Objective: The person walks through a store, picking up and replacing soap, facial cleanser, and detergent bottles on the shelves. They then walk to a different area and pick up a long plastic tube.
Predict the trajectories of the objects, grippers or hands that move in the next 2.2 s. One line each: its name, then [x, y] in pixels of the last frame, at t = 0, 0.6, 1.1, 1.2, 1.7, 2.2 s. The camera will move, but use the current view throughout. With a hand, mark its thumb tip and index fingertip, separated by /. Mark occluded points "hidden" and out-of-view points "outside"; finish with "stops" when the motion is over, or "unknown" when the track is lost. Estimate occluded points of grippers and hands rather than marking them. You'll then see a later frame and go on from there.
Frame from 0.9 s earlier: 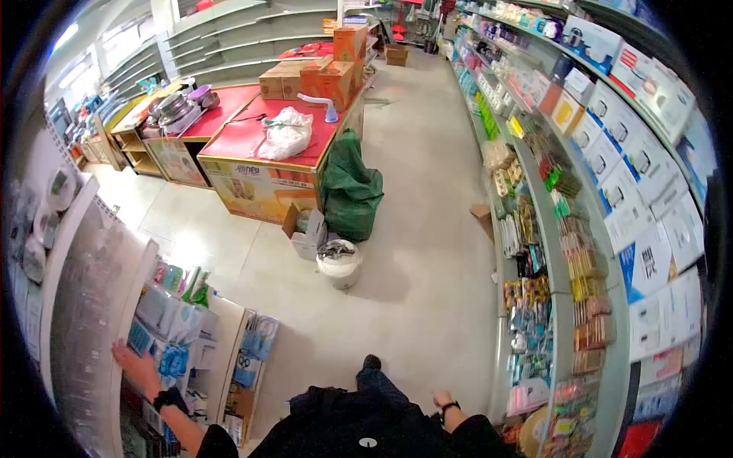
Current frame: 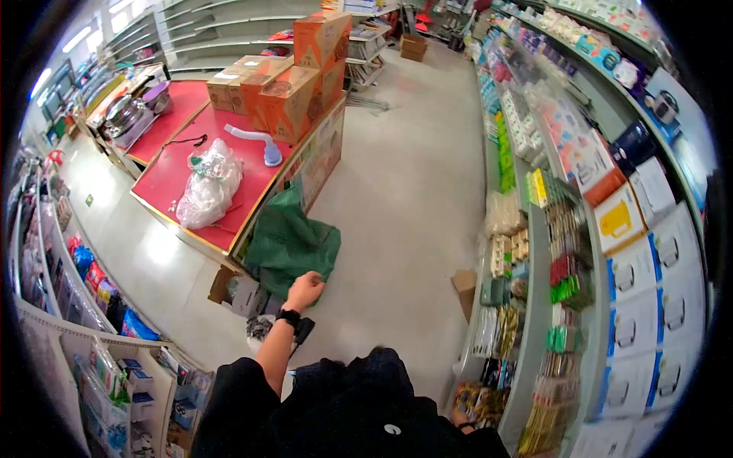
white corrugated plastic tube with blue end: [258, 137] [258, 137] [253, 143] [254, 138] [316, 68] [354, 62]
left hand: [322, 284]/[319, 278] [301, 186]/[294, 189] [264, 140]/[257, 151] [266, 136]/[263, 144] [322, 86]/[313, 88] [333, 101]/[328, 100]
right hand: [447, 413]/[451, 421] [441, 211]/[444, 220] [437, 161]/[443, 164] [430, 150]/[437, 153] [317, 58]/[311, 63] [373, 38]/[374, 42]

